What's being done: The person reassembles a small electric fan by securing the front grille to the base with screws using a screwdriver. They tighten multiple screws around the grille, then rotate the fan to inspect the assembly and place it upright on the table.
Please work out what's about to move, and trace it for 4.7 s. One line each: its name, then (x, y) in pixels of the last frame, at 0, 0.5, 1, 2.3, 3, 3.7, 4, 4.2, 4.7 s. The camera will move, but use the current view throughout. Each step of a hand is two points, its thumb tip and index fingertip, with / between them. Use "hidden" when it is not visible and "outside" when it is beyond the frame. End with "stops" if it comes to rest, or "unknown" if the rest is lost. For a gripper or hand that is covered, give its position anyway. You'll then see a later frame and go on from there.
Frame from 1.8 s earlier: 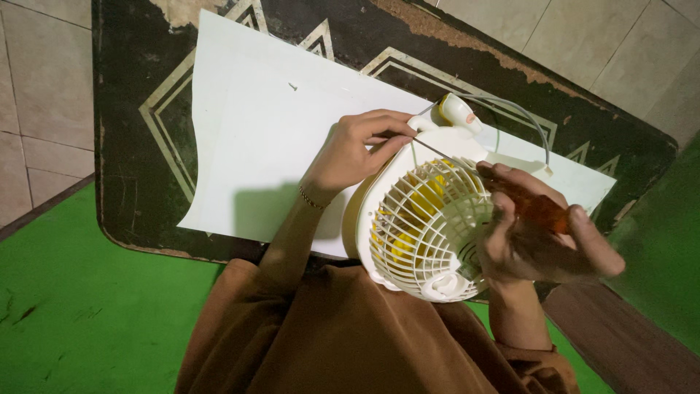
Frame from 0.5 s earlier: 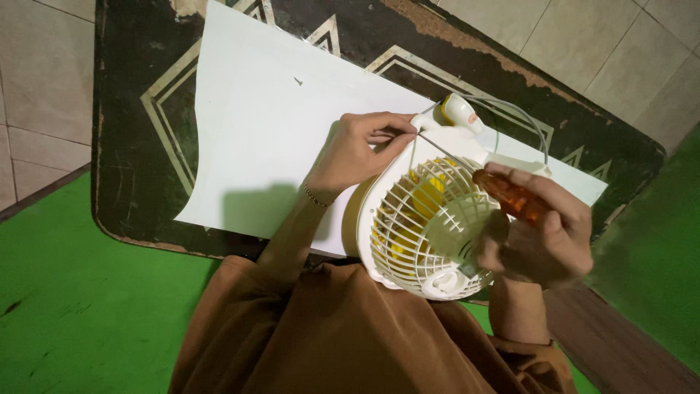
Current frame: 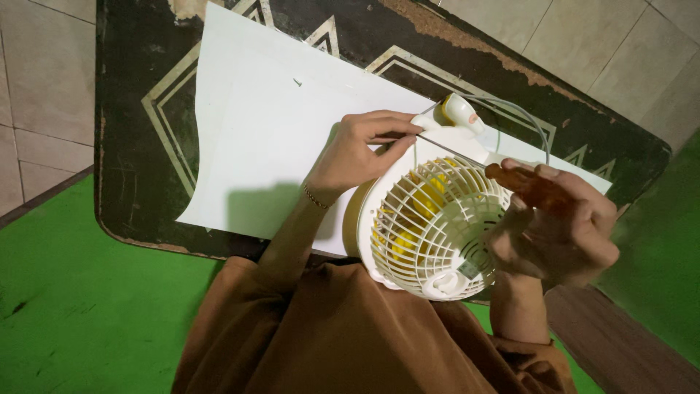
orange-handled screwdriver: (499, 174) (494, 179) (496, 177) (503, 174) (495, 172) (492, 173) (506, 190) (514, 193) (512, 205)
left hand: (409, 141)/(418, 129) (408, 139)/(415, 129) (409, 140)/(414, 133) (408, 140)/(412, 129) (417, 138)/(422, 124) (427, 140)/(430, 118) (426, 148)/(422, 108) (426, 150)/(423, 101) (419, 153)/(424, 102)
right hand: (532, 195)/(572, 201) (505, 196)/(562, 205) (480, 217)/(549, 221) (528, 187)/(582, 195) (512, 184)/(560, 206) (495, 182)/(547, 196) (502, 178)/(566, 212) (509, 208)/(574, 221) (510, 192)/(580, 231)

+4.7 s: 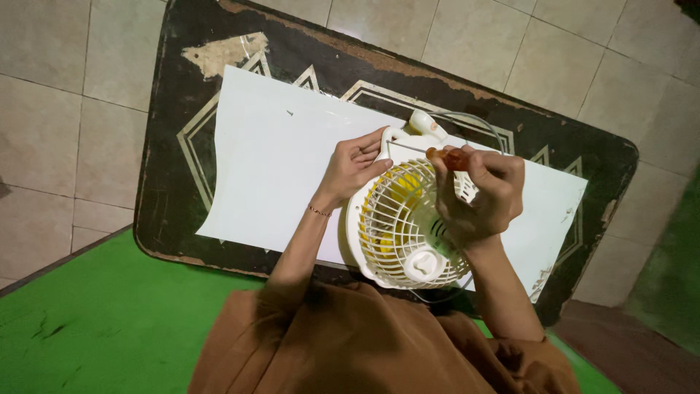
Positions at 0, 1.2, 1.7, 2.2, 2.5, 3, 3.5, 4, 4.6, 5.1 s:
right hand: (435, 151)/(475, 157) (446, 179)/(486, 175) (445, 176)/(485, 179) (446, 174)/(476, 172) (454, 155)/(472, 158) (459, 163)/(484, 171) (452, 169)/(488, 166) (483, 181)/(483, 156) (452, 159)/(458, 154) (446, 177)/(487, 180)

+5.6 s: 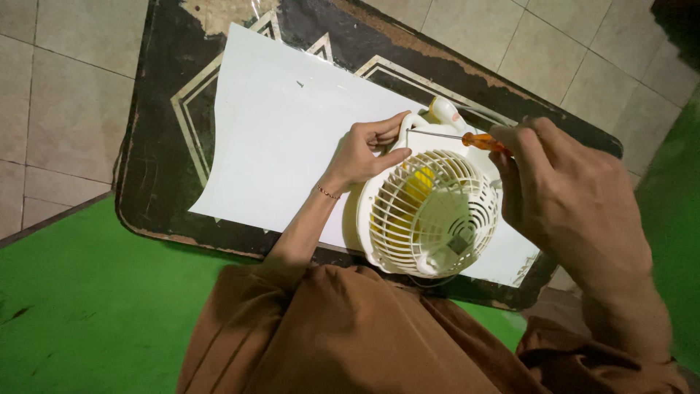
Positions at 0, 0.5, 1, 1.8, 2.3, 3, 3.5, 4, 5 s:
orange-handled screwdriver: (466, 139) (460, 141) (457, 144) (455, 156) (459, 150) (460, 152) (465, 147) (459, 146) (498, 157)
right hand: (506, 155)/(514, 141) (476, 155)/(497, 140) (485, 167)/(489, 139) (469, 176)/(502, 185) (484, 173)/(488, 151) (499, 165)/(499, 150) (499, 158)/(512, 146) (494, 164)/(495, 142) (541, 169)/(540, 168)

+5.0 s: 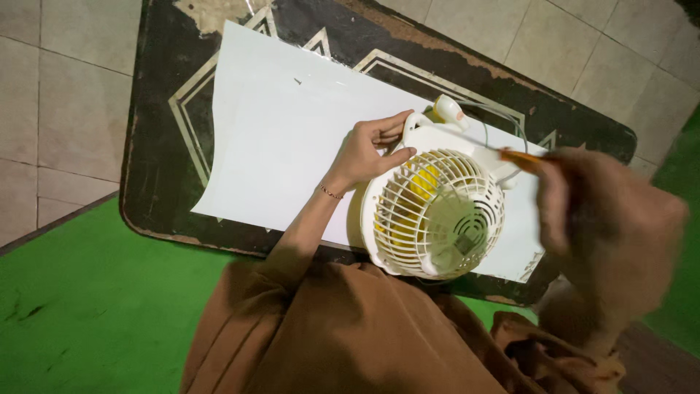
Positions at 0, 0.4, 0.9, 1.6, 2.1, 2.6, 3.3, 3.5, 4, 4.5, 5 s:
small white and yellow electric fan: (433, 198) (433, 201) (440, 171) (449, 173) (449, 173) (449, 173) (449, 173) (449, 173) (446, 170) (444, 176) (445, 186)
orange-handled screwdriver: (503, 154) (511, 165) (440, 187) (429, 196) (429, 190) (426, 187) (422, 189) (422, 190) (422, 190) (460, 170) (466, 169)
small metal screw: (297, 81) (297, 81) (297, 81) (297, 81) (315, 91) (333, 101) (371, 116) (373, 117) (372, 122) hidden hidden
left hand: (412, 153)/(412, 110) (402, 158)/(393, 115) (364, 157)/(340, 129) (310, 116)/(302, 99) (307, 91)/(306, 83) (331, 104)/(329, 104) (369, 123)/(370, 115) (368, 126)/(371, 117) (370, 132)/(371, 119) (376, 141)/(379, 114) (382, 144)/(379, 123)
right hand: (549, 166)/(547, 165) (550, 188)/(555, 175) (462, 211)/(469, 199) (452, 206)/(457, 194) (450, 200)/(454, 188) (448, 198)/(453, 184) (445, 201)/(450, 186) (445, 201)/(450, 186) (443, 203)/(450, 188) (487, 180)/(493, 169) (502, 183)/(511, 171)

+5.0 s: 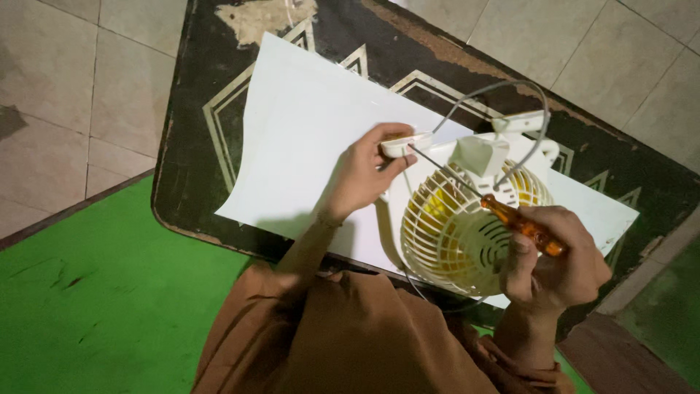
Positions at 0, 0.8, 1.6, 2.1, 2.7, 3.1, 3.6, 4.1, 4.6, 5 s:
orange-handled screwdriver: (489, 202) (502, 213) (476, 203) (482, 190) (478, 201) (465, 201) (477, 202) (485, 211) (481, 214) (485, 209)
left hand: (408, 161)/(408, 138) (416, 152)/(418, 131) (414, 151)/(419, 131) (416, 153)/(421, 133) (418, 151)/(421, 130) (416, 154)/(422, 135) (417, 151)/(423, 133) stops
right hand: (525, 225)/(538, 211) (542, 244)/(551, 225) (490, 215)/(505, 213) (499, 213)/(529, 210) (482, 254)/(512, 254) (488, 224)/(480, 182) (472, 228)/(507, 246) (494, 218)/(532, 246) (482, 217)/(525, 263) (490, 217)/(532, 256)

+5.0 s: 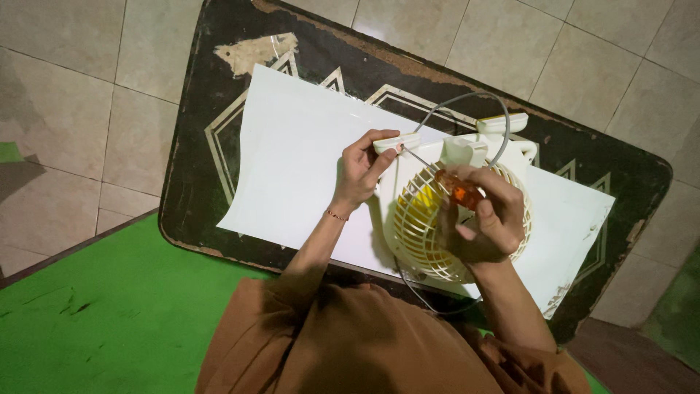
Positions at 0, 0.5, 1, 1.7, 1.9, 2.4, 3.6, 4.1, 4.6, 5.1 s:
right hand: (452, 190)/(478, 203) (467, 222)/(466, 201) (452, 202)/(479, 213) (459, 213)/(453, 188) (467, 201)/(460, 175) (473, 204)/(459, 177) (455, 205)/(454, 183) (449, 209)/(464, 210) (451, 198)/(468, 202) (433, 239)/(466, 220)

